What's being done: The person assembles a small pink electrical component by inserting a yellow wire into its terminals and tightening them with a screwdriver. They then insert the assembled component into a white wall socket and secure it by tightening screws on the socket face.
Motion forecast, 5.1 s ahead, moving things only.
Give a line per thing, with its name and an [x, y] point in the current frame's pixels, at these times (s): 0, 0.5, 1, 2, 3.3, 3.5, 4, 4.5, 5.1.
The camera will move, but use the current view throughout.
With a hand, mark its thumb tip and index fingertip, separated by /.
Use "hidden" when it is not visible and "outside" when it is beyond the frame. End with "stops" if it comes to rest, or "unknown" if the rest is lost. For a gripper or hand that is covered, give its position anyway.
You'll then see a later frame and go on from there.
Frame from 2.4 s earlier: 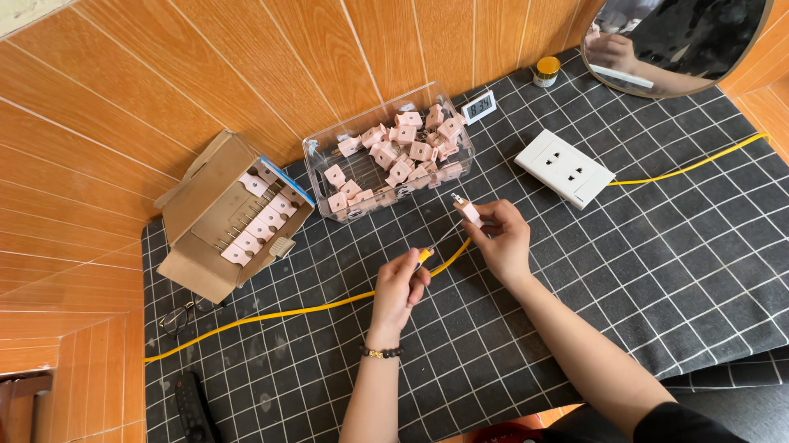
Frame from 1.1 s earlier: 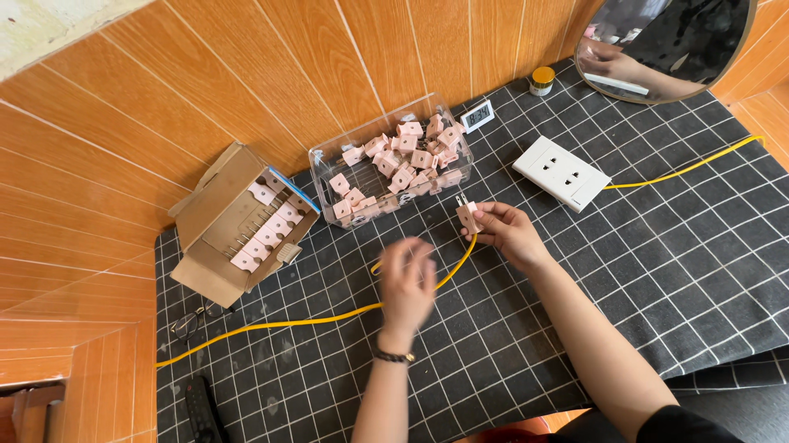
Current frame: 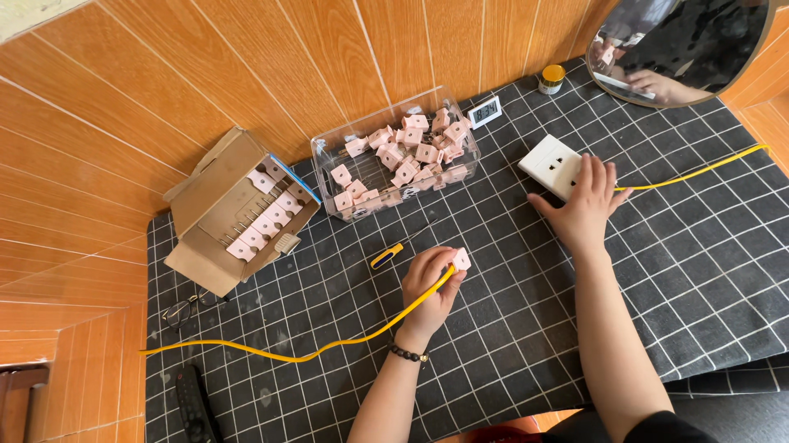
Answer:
pink plug with yellow cord: [460, 260] [433, 253] [438, 248] stops
white socket box with yellow cord: [565, 172] [455, 251] stops
left hand: [465, 271]/[456, 252] [441, 259]/[435, 243] [453, 258]/[441, 235] [458, 269]/[422, 224] [460, 270]/[433, 232] [459, 268]/[423, 225] [459, 268]/[419, 224] [458, 267]/[419, 225] [458, 269]/[425, 226]
right hand: [534, 199]/[585, 156] [451, 285]/[442, 220] [454, 284]/[446, 223] [457, 280]/[456, 210] [457, 280]/[453, 221] [458, 280]/[456, 213] [457, 281]/[457, 207] [457, 279]/[455, 212] [457, 280]/[452, 216]

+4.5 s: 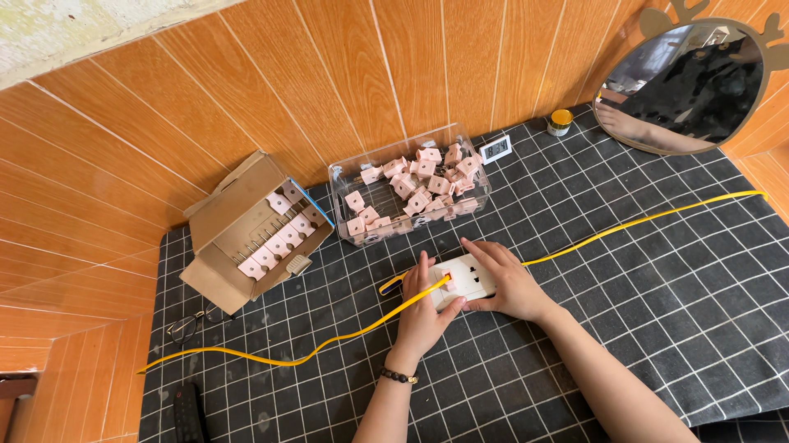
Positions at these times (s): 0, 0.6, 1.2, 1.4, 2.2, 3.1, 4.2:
left hand: [463, 298]/[426, 255] [464, 300]/[433, 256] [465, 301]/[441, 261] [464, 298]/[428, 254] [466, 301]/[442, 262] stops

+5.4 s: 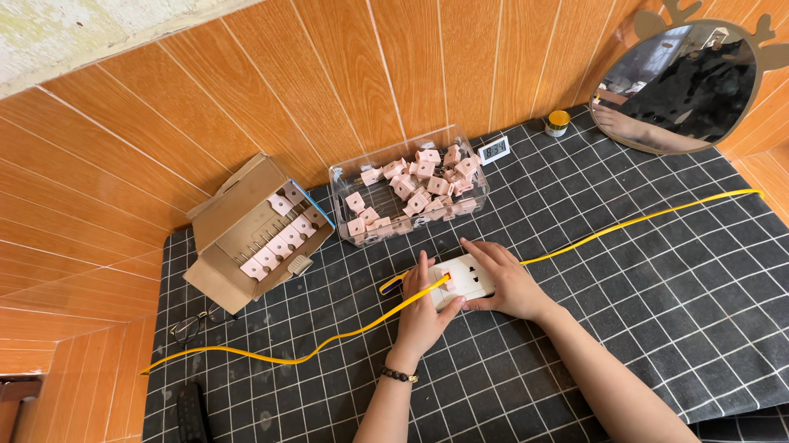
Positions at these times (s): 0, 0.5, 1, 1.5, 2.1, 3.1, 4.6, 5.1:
pink plug with yellow cord: [446, 281] [446, 280] [447, 280] [448, 279] [447, 280] [448, 279] [472, 272] [473, 271]
left hand: [463, 298]/[426, 253] [464, 299]/[424, 254] [463, 299]/[428, 254] [463, 299]/[431, 254] [464, 300]/[439, 262] [463, 299]/[438, 261] [466, 303]/[444, 258] [466, 302]/[439, 253]

